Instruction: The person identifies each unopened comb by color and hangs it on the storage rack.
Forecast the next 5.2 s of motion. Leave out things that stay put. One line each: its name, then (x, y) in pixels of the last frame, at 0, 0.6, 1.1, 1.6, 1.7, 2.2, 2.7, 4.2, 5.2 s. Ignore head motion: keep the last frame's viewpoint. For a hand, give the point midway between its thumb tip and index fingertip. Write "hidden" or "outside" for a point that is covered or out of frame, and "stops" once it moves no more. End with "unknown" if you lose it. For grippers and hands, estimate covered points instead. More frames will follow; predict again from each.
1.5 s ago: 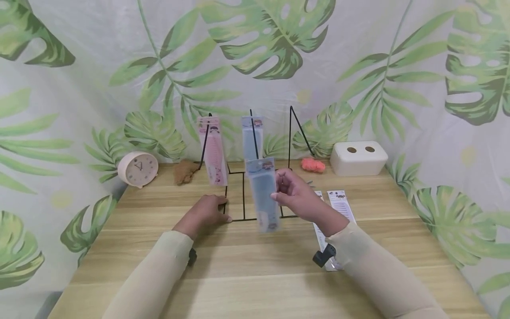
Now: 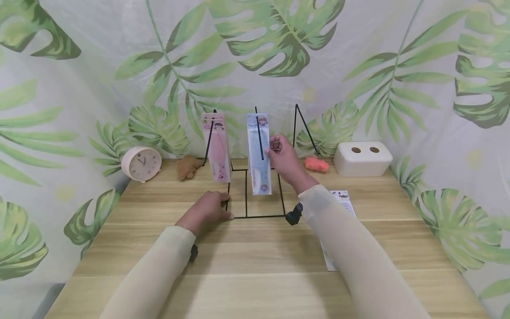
purple packaged comb: (346, 204) (346, 204) (346, 204) (346, 204) (346, 204) (352, 231) (362, 228) (353, 179) (316, 188)
right hand: (257, 147) (255, 146) (255, 148) (275, 170) (285, 176) (336, 205) (349, 218) (349, 181) (314, 189)

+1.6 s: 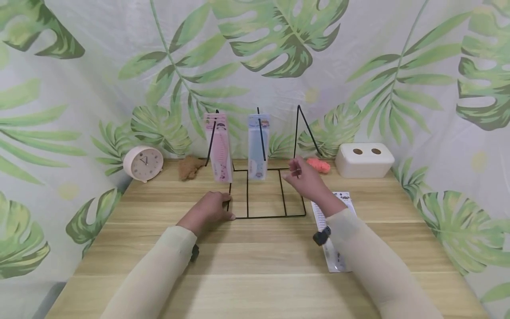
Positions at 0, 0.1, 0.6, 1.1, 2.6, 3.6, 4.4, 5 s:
purple packaged comb: (346, 202) (346, 202) (354, 232) (364, 230) (356, 180) (318, 188) (307, 166) (304, 152)
right hand: (277, 170) (287, 177) (338, 207) (350, 219) (351, 182) (316, 190) (305, 162) (302, 148)

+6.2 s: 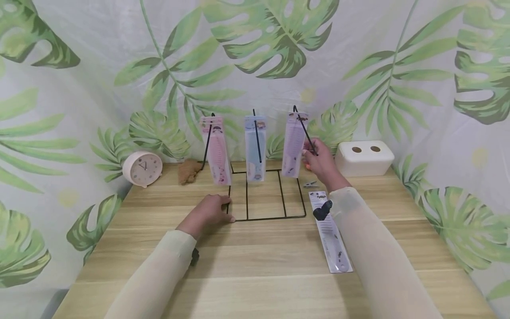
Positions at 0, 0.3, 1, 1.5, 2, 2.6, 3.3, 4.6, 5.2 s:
purple packaged comb: (329, 231) (329, 231) (335, 230) (340, 227) (359, 206) (353, 180) (324, 187) (315, 189) (309, 179)
right hand: (294, 148) (301, 161) (322, 222) (332, 221) (357, 199) (344, 184) (316, 189) (310, 192) (306, 178)

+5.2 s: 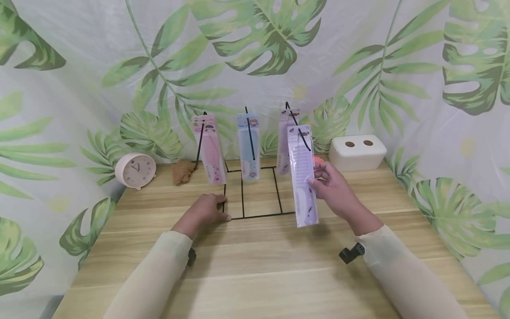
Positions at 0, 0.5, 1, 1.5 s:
purple packaged comb: (303, 175) (293, 157) (290, 149) (288, 144)
right hand: (300, 174) (290, 156) (287, 152) (285, 151)

